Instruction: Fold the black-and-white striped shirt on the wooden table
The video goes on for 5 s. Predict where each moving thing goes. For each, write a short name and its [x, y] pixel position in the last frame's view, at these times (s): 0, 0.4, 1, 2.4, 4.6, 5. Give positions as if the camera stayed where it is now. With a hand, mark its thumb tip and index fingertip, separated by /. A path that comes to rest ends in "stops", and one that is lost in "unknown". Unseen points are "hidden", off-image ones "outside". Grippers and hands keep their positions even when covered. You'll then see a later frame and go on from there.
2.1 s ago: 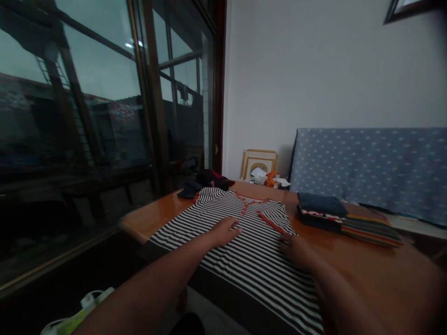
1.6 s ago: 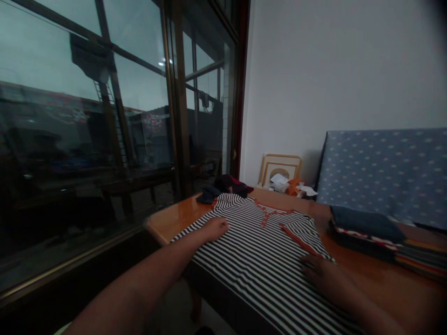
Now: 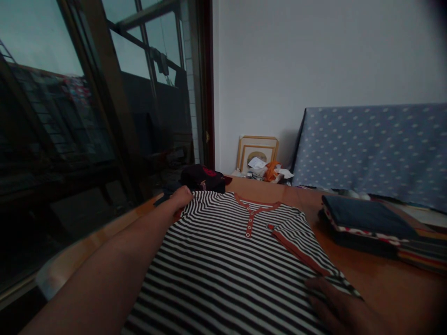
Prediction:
black-and-white striped shirt: [234, 266] [233, 268] [237, 274] [243, 268] [236, 272] [233, 270]
left hand: [192, 198]/[190, 197] [197, 197]/[196, 193] [208, 211]/[207, 212] [221, 191]/[222, 193] [192, 184]/[194, 190] [188, 193]/[190, 193]

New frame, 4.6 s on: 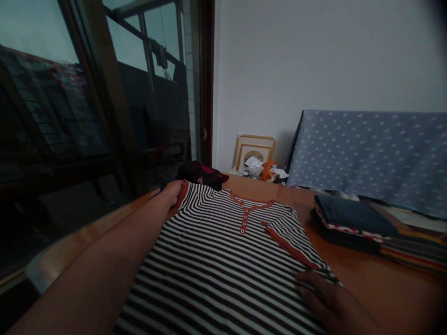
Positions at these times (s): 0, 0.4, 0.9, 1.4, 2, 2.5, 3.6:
left hand: [189, 180]/[191, 186] [185, 189]/[186, 189] [195, 191]/[193, 190] [192, 199]/[193, 203] [188, 213]/[187, 211] [185, 201]/[185, 203] [211, 193]/[208, 194]

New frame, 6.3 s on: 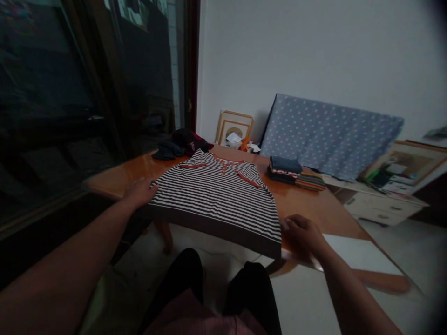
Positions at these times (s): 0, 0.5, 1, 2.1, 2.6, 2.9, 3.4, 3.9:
left hand: [158, 186]/[156, 182] [192, 202]/[191, 194] [190, 204]/[189, 196] [151, 201]/[152, 195] [134, 200]/[136, 197] [159, 203]/[160, 198] [162, 203]/[160, 200] [166, 191]/[160, 194]
right hand: [288, 221]/[285, 222] [275, 232]/[273, 232] stops

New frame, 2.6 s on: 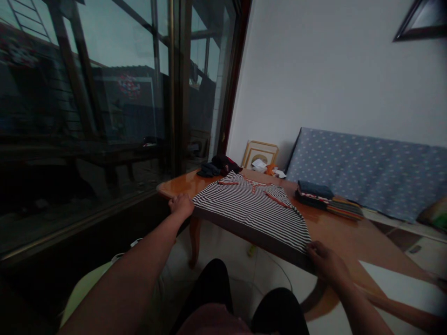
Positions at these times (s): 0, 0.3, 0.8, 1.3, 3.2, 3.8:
black-and-white striped shirt: [247, 206] [248, 207] [248, 205] [248, 208] [243, 223] [246, 221]
left hand: [191, 201]/[192, 199] [208, 205]/[207, 202] [209, 206]/[207, 204] [212, 197]/[207, 199] [234, 176]/[234, 175] [228, 173]/[230, 173]

